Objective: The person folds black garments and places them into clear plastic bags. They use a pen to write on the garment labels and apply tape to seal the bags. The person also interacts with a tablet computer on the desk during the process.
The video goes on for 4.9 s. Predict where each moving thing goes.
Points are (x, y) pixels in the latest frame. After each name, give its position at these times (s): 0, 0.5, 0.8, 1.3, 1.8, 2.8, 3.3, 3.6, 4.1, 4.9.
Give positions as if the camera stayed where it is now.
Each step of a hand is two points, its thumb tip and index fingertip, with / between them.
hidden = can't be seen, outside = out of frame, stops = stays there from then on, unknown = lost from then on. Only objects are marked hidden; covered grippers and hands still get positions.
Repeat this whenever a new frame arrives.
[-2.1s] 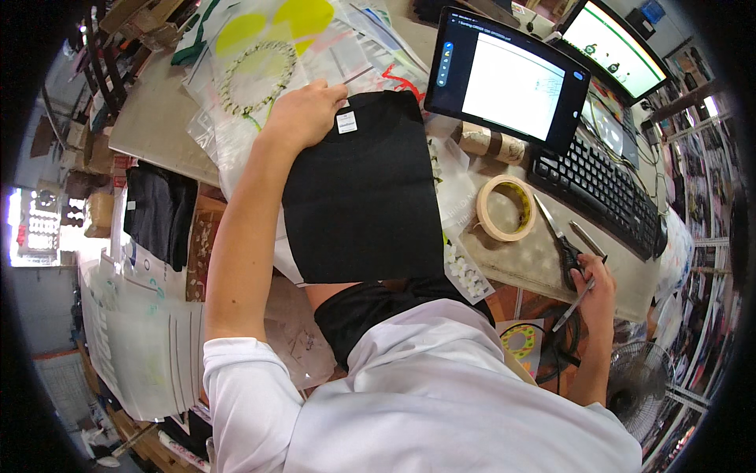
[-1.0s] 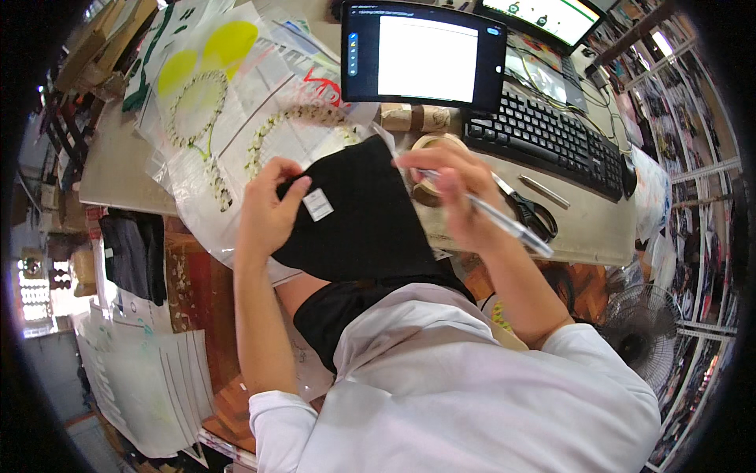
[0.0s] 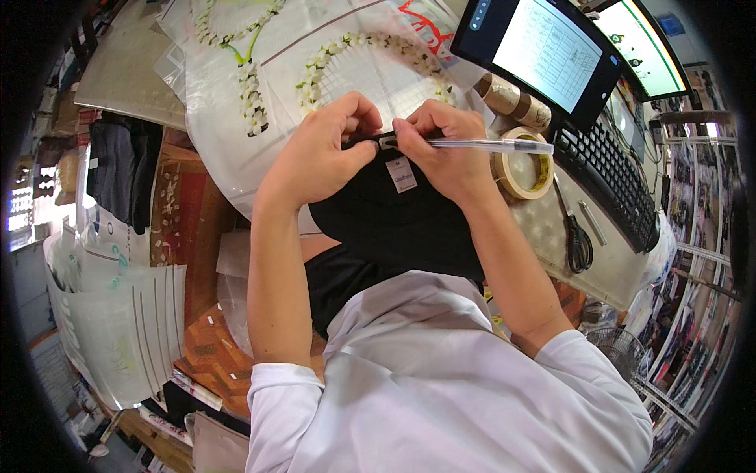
folded black T-shirt: (397, 215) (396, 216) (395, 216) (395, 215) (395, 214) (428, 210) hidden outside outside hidden
folded black T-shirt: (123, 169) (123, 169) (123, 169) (123, 169) (123, 169) (123, 169) (123, 169) (123, 169) (123, 169) (124, 152)
clear ballpoint pen: (482, 144) (482, 140) (482, 138) (481, 132) (485, 128) (449, 117) (653, 378) (627, 336) (593, 174) (602, 249)
left hand: (368, 146)/(371, 129) (368, 151)/(372, 127) (368, 151)/(373, 127) (367, 151)/(373, 126) (366, 148)/(369, 127) (392, 256)/(312, 196) unknown
right hand: (394, 125)/(417, 136) (396, 121)/(419, 136) (397, 123)/(421, 137) (399, 121)/(422, 136) (404, 115)/(423, 133) (570, 160)/(502, 138) unknown

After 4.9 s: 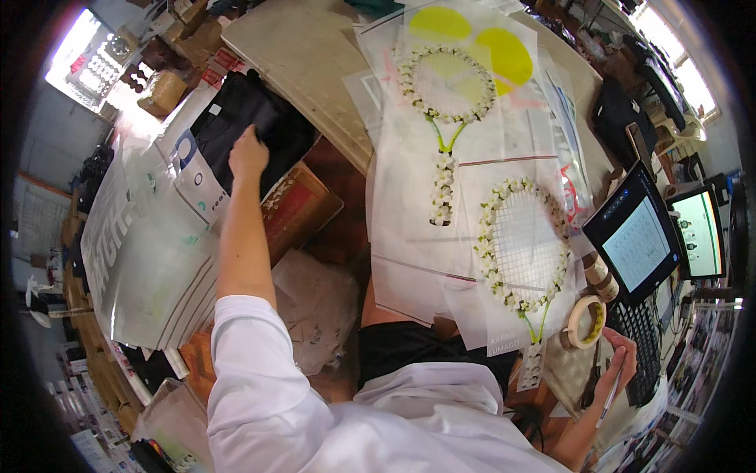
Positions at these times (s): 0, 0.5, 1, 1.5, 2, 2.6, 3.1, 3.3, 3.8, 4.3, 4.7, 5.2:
folded black T-shirt: (250, 124) (361, 96) (494, 259) (494, 259) (494, 259) (494, 259) (494, 259) (494, 259) (482, 253) (467, 244) (463, 249) (481, 266)
clear ballpoint pen: (612, 390) (576, 371) (565, 419) (583, 431) (566, 436) (533, 458) (538, 447) (570, 416) (589, 398) (588, 403) (591, 410) (591, 411)
roll of masking tape: (585, 322) (586, 318) (581, 369) (577, 393) (597, 346) (626, 342) (614, 329) (590, 324) (585, 320) stops
black-handled scissors: (592, 376) (592, 376) (592, 376) (600, 370) (572, 379) (548, 403) (572, 396) (594, 369) stops
left hand: (263, 142)/(248, 126) (365, 230)/(356, 188) (559, 384)/(561, 362) (558, 389)/(546, 389) (573, 342)/(584, 332) (592, 352)/(582, 355) (590, 345)/(581, 346) (579, 341)/(576, 334) (515, 179)/(500, 178) (510, 180)/(498, 170) (500, 171)/(483, 154) (499, 206)/(476, 198)
right hand: (625, 345)/(613, 338) (585, 352)/(585, 333) (562, 392)/(572, 385) (583, 395)/(595, 388) (557, 409)/(569, 412) (520, 436)/(536, 430) (543, 410)/(546, 418) (577, 391)/(583, 397) (597, 374)/(603, 371) (598, 377)/(602, 387) (604, 381)/(605, 391) (603, 388)/(593, 372)

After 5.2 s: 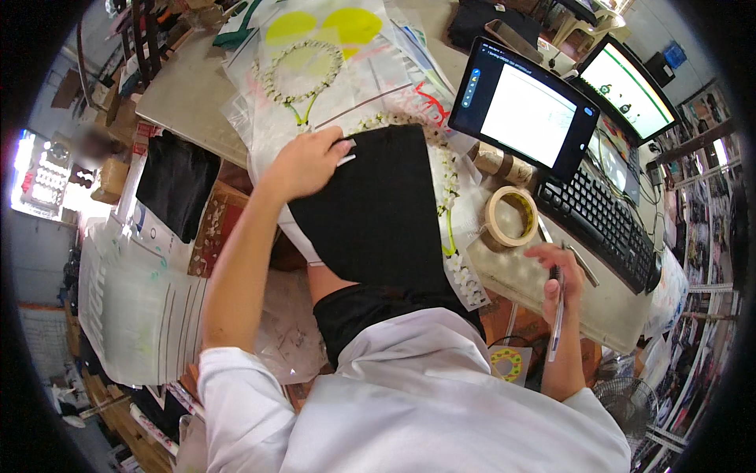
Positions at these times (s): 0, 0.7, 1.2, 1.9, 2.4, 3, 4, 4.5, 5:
folded black T-shirt: (376, 207) (402, 257) (402, 259) (403, 258) (401, 258) (402, 255) (406, 269) (561, 310) (562, 395)
clear ballpoint pen: (558, 310) (467, 191) (463, 193) (462, 188) (461, 184) (466, 179) (463, 228) (689, 302) (677, 359)
transfer sheet with floral racket print: (439, 175) (439, 175) (439, 175) (439, 175) (439, 175) (439, 175) (439, 175) (401, 167) (389, 194)
left hand: (350, 146)/(336, 149) (383, 215)/(372, 197) (383, 216)/(371, 198) (383, 214)/(371, 195) (380, 215)/(371, 198) (383, 210)/(370, 191) (407, 209)/(393, 187) (411, 234)/(379, 247) (366, 240)/(359, 225)
right hand: (553, 276)/(542, 266) (403, 178)/(415, 199) (402, 183)/(419, 199) (402, 180)/(421, 197) (402, 179)/(423, 197) (409, 174)/(426, 192) (418, 164)/(410, 162) (712, 316)/(698, 244) (709, 346)/(708, 269)

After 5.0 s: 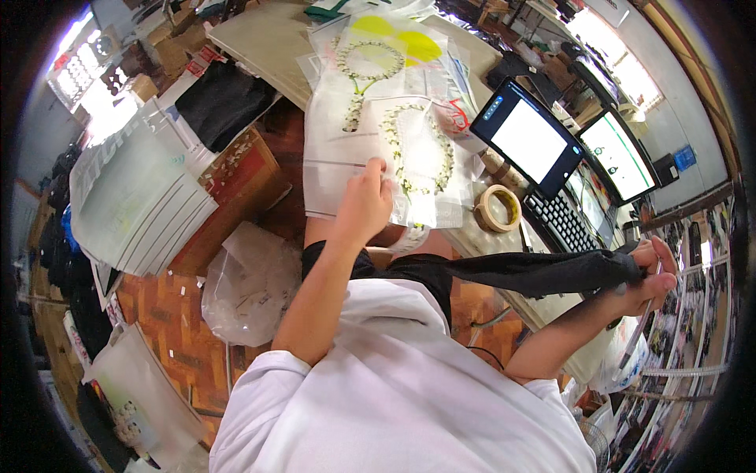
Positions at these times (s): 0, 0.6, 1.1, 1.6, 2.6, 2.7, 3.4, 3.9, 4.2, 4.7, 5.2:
folded black T-shirt: (546, 272) (472, 300) (395, 352) (178, 441) (87, 415) (87, 415) (87, 415) (87, 415) (87, 415) hidden hidden
clear ballpoint pen: (644, 310) hidden hidden (461, 324) (405, 120) (390, 137) (370, 166) (368, 172) (381, 166) (479, 220) (562, 275)
transfer sheet with floral racket print: (369, 60) (369, 60) (369, 60) (369, 60) (369, 60) (369, 60) (359, 63) (42, 302) hidden (96, 409) hidden
right hand: (672, 283)/(660, 235) (628, 174)/(615, 151) (620, 143)/(591, 100) (309, 196)/(296, 64) (383, 97)/(392, 84) (366, 129)/(382, 103) (360, 149)/(368, 136) (365, 149)/(369, 136) (372, 148)/(371, 136) (464, 103)/(458, 91) (567, 254)/(567, 251)

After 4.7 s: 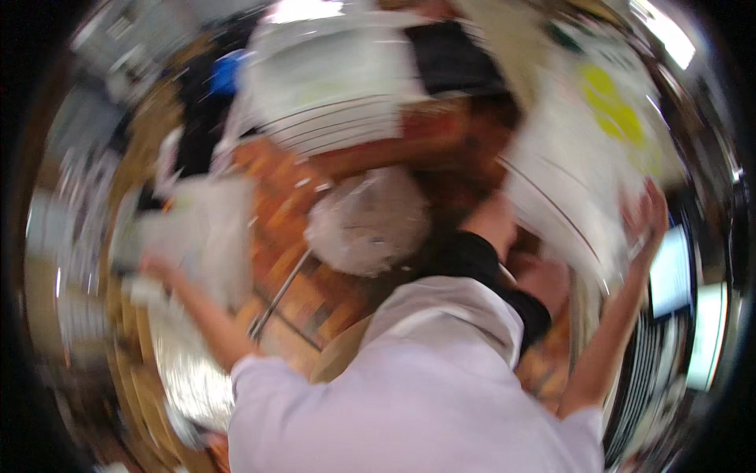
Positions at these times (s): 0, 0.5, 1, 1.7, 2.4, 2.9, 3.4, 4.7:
clear ballpoint pen: (598, 302) (616, 393) (589, 395) (639, 329) (637, 332) (636, 338) (636, 340) (642, 355)
silver stylus: (613, 384) (613, 384) (613, 377) (671, 302) (668, 306) (667, 311) (666, 314) (669, 328)
left hand: (147, 248)/(139, 251) (263, 104)/(205, 75) (616, 224)/(626, 217) unknown
right hand: (646, 199)/(646, 184) (631, 379)/(632, 376) (602, 395)/(613, 383) (661, 309)/(668, 303) (658, 313)/(666, 306) (658, 315)/(665, 309) (657, 319)/(664, 314) (670, 331)/(669, 329)

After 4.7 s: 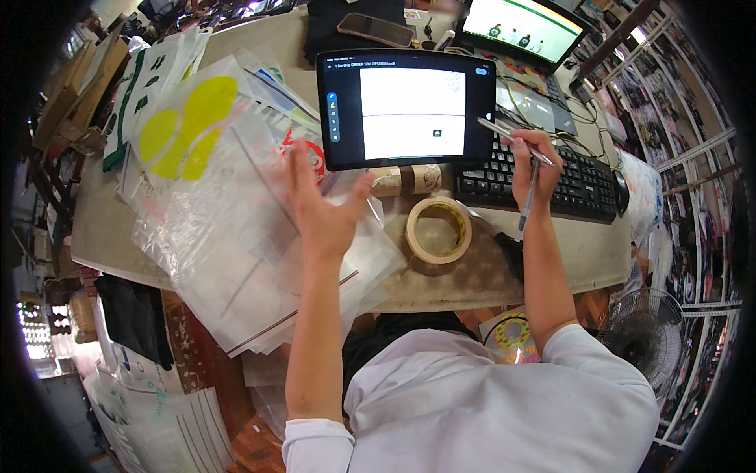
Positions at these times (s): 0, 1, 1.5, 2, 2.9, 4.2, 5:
clear ballpoint pen: (528, 199) (348, 304) (400, 182) (369, 240) (420, 169) (472, 142) (237, 179)
silver stylus: (515, 141) (520, 229) (520, 229) (520, 229) (520, 229) hidden hidden
bunch of transfer sheets with yellow ball print: (224, 195) (224, 195) (243, 116) (224, 195) (294, 99) (342, 86) (171, 112)
transfer sheet with floral racket print: hidden hidden hidden hidden (148, 187) (156, 194) (149, 270)
left hand: (366, 176)/(294, 140) (168, 310)/(151, 302) (216, 298)/(197, 290) (197, 300)/(184, 283) (214, 214)/(190, 217) (212, 208)/(208, 206) (174, 361)/(171, 358)
right hand: (519, 136)/(514, 134) (328, 293)/(307, 262) (334, 146)/(335, 145) (307, 206)/(311, 193) (342, 134)/(357, 104) (390, 87)/(397, 59) (176, 150)/(139, 147)

